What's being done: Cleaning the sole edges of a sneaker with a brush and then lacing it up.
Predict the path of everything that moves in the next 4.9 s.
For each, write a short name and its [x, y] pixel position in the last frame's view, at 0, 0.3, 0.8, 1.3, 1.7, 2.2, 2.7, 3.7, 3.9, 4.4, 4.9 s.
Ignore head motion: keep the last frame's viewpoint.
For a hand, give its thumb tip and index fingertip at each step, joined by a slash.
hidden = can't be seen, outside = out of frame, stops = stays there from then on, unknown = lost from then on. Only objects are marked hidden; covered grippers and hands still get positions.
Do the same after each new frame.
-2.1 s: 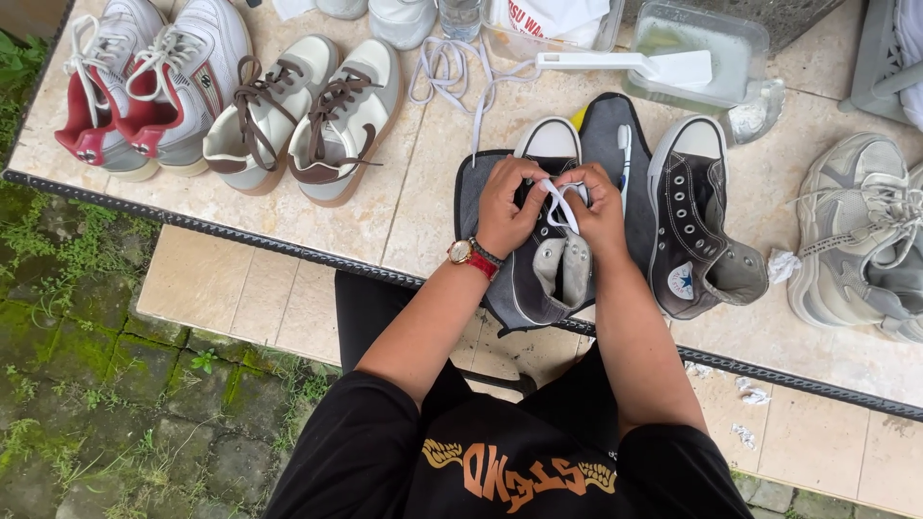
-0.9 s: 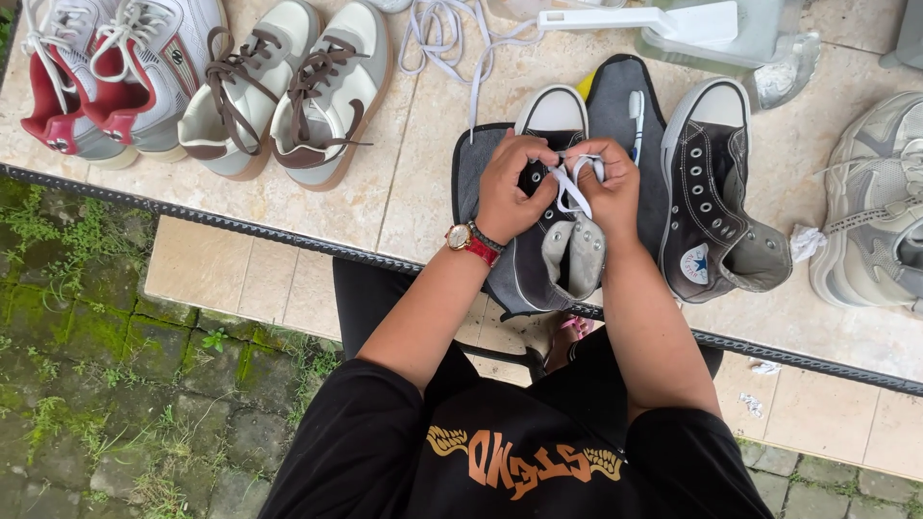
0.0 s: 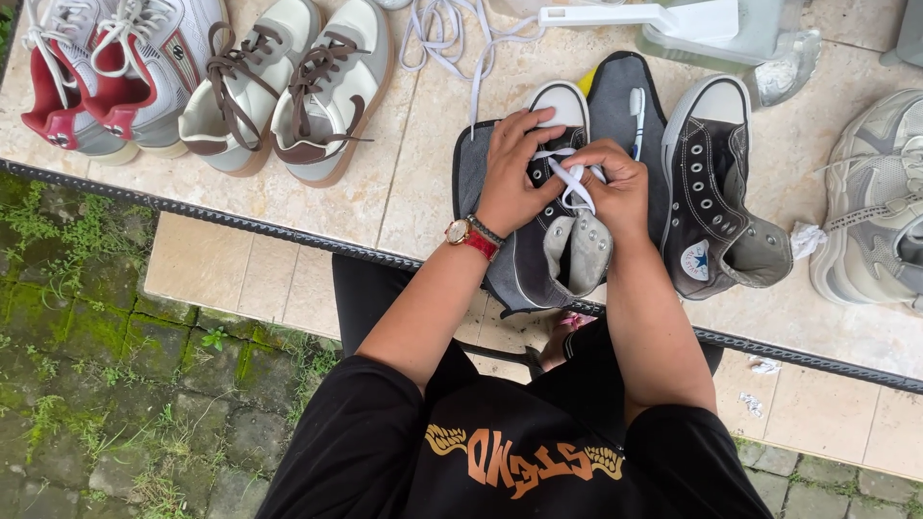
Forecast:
white shoelace: [570, 177] [575, 179] [569, 174] [574, 180] [570, 183] [576, 179] [576, 180] [685, 143] [734, 136] [603, 187] [561, 162]
left hand: [565, 171]/[565, 129] [564, 176]/[565, 137] [536, 171]/[550, 144] [552, 173]/[553, 164] [553, 162]/[558, 158] [564, 161]/[561, 157] [566, 166]/[574, 162] [594, 140]/[610, 117] [563, 164]/[574, 143] [558, 184]/[550, 137] [530, 180]/[539, 147]
right hand: [567, 165]/[567, 161] [571, 169]/[568, 161] [577, 154]/[577, 145] [575, 176]/[566, 152] [563, 156]/[567, 151] [573, 164]/[576, 141] [606, 155]/[592, 140] [820, 106]/[805, 90] [908, 118]/[889, 96] [613, 149]/[651, 135] [564, 173]/[570, 167]

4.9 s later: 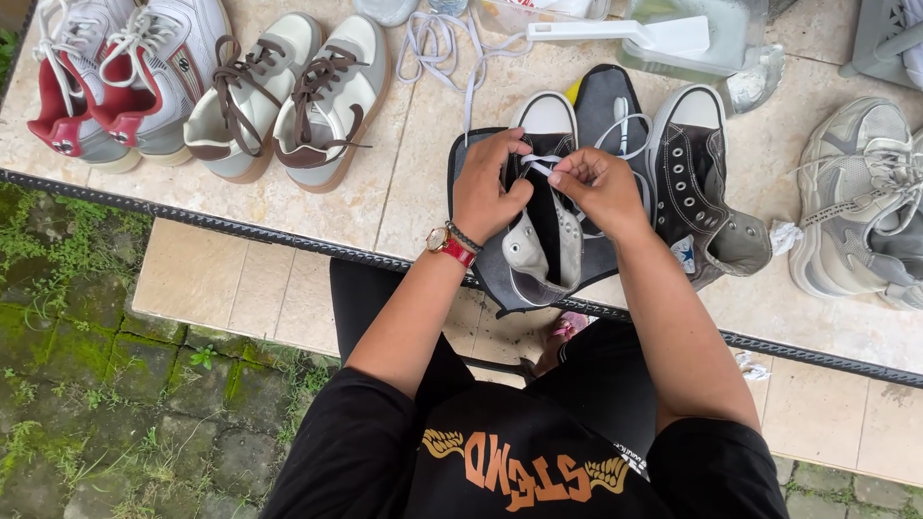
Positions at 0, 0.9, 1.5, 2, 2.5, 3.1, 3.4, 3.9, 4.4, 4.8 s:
white shoelace: [548, 167] [559, 172] [560, 186] [568, 182] [570, 185] [629, 168] [619, 174] [584, 195] [582, 182] [583, 154]
left hand: [519, 184]/[527, 152] [528, 187]/[538, 141] [529, 188]/[539, 144] [530, 186]/[542, 150] [530, 188]/[540, 152] [526, 171]/[532, 146] [533, 155]/[559, 153] [568, 110]/[589, 119] [588, 106]/[581, 147] [492, 68]/[489, 106]
right hand: [552, 177]/[557, 172] [571, 162]/[570, 173] [567, 191]/[568, 183] [579, 176]/[564, 182] [581, 173]/[586, 152] [746, 120]/[763, 113] [682, 153]/[710, 109] [599, 161]/[618, 132] [581, 133]/[576, 109] [675, 105]/[675, 113]

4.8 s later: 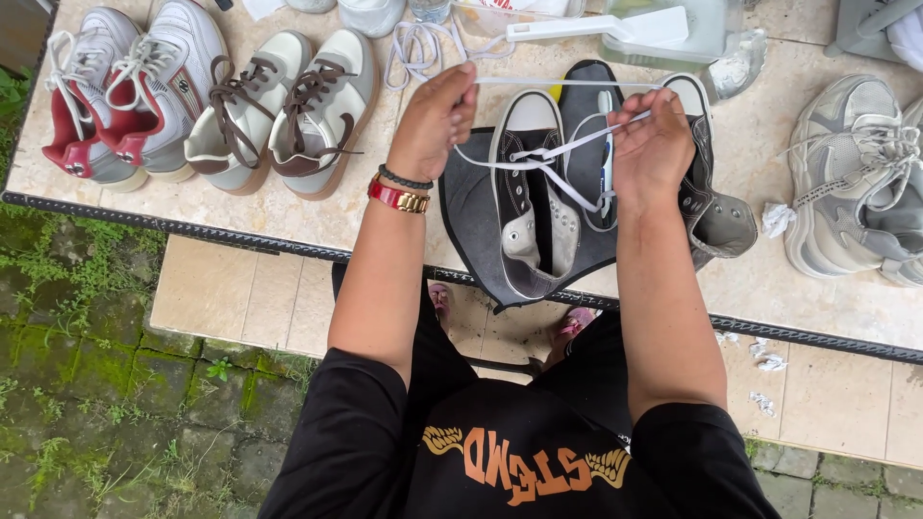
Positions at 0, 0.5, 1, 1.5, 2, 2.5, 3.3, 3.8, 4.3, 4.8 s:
white shoelace: [565, 147] [568, 144] [565, 156] [560, 172] [538, 161] [527, 165] [524, 166] [523, 164] [538, 172] [533, 166]
left hand: [470, 69]/[469, 106] [433, 80]/[438, 105] [521, 119]/[513, 142] [537, 126]/[525, 155] [542, 190]/[510, 173] [505, 187]/[510, 163] [494, 185]/[508, 159] [497, 172]/[510, 160] [460, 160]/[465, 148] [344, 166]/[340, 154]
right hand: [655, 94]/[655, 101] [660, 103]/[683, 92] [599, 114]/[596, 130] [538, 153]/[544, 143] [539, 159]/[527, 150] [530, 167]/[529, 161] [527, 170]/[525, 164] [520, 172]/[520, 166] [557, 172]/[566, 147] [589, 154]/[597, 144]

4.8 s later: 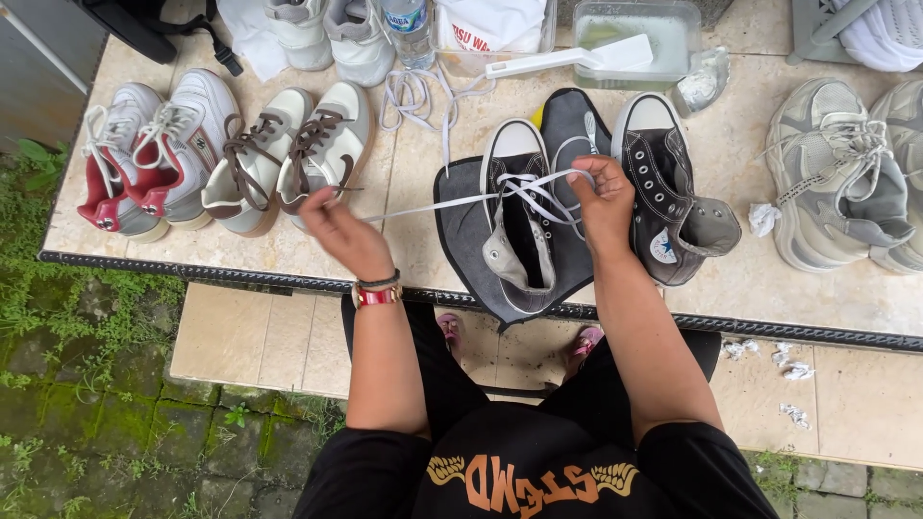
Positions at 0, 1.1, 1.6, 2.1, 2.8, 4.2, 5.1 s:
left hand: [341, 203]/[337, 192] [489, 207]/[492, 192] [489, 208]/[492, 192] [490, 207]/[492, 193] [473, 203]/[477, 215] [497, 186]/[510, 168] [499, 194]/[515, 175]

